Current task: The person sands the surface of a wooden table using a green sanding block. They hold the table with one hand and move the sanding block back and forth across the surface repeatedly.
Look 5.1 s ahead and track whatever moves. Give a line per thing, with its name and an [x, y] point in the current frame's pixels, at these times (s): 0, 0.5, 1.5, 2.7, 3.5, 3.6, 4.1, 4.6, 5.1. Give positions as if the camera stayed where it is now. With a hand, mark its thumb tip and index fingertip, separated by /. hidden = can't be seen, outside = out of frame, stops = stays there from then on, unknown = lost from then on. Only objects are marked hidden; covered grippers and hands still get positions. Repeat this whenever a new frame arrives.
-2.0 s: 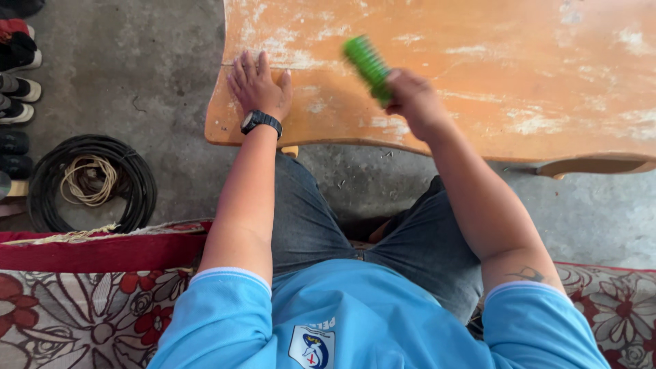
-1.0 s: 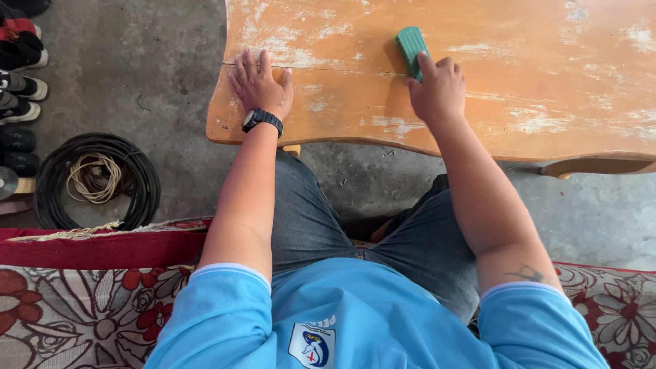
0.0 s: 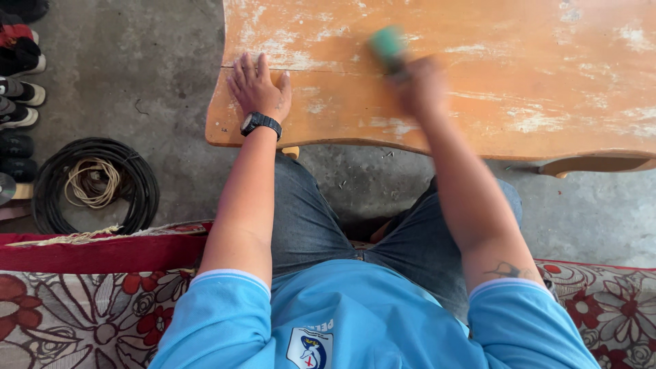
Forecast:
green sanding block: [391, 53] [331, 97] [261, 107] [334, 95] [480, 5] [458, 10] [504, 0] [361, 23] [560, 23]
left hand: [285, 76]/[261, 53] [284, 75]/[260, 48] [200, 78]/[214, 93] [224, 87]/[197, 76] [373, 85]/[345, 48] [378, 83]/[351, 45] [382, 73]/[356, 38] stops
right hand: [392, 74]/[404, 72] [346, 121]/[339, 95] [278, 133]/[268, 108] [353, 119]/[343, 93] [451, 27]/[474, 10] [436, 32]/[457, 13] [484, 19]/[505, 7] [363, 52]/[370, 23] [541, 36]/[560, 20]

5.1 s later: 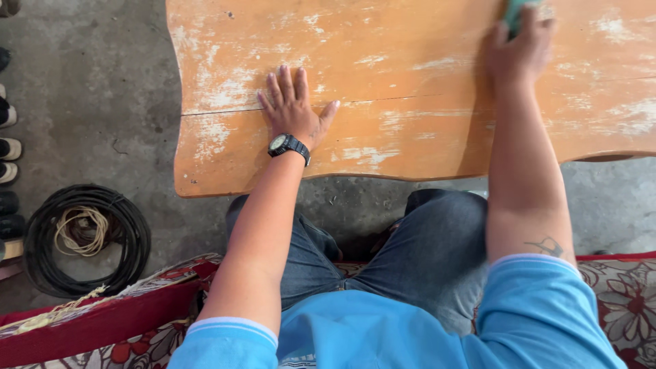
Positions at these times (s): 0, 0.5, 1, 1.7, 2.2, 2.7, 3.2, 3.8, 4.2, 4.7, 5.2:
green sanding block: [519, 13] [522, 51] [563, 109] [471, 110] [504, 11] [321, 7] [566, 52] [376, 162] [566, 118] [390, 147] [475, 129]
left hand: [334, 103]/[298, 68] [332, 103]/[296, 67] [330, 105]/[297, 70] [433, 153]/[424, 105] [403, 82]/[376, 40] [390, 84]/[372, 44] [387, 83]/[379, 67] [348, 105]/[345, 83] [316, 113]/[303, 91] [317, 111]/[302, 86] [321, 108]/[304, 82]
right hand: [501, 30]/[519, 10] [505, 72]/[524, 50] [543, 126]/[566, 111] [453, 124]/[474, 92] [482, 26]/outside [310, 32]/outside [540, 64]/[579, 30] [367, 186]/[367, 149] [544, 131]/[583, 99] [381, 168]/[387, 132] [462, 149]/[480, 113]

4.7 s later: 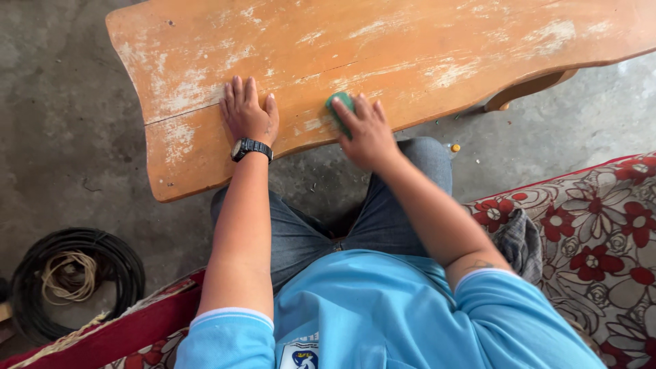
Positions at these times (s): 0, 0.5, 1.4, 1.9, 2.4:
green sanding block: [344, 115] [417, 82] [396, 49] [442, 29] [479, 24]
right hand: [341, 137]/[337, 102] [411, 104]/[418, 66] [384, 67]/[390, 28] [416, 48]/[433, 12] [464, 36]/[484, 2]

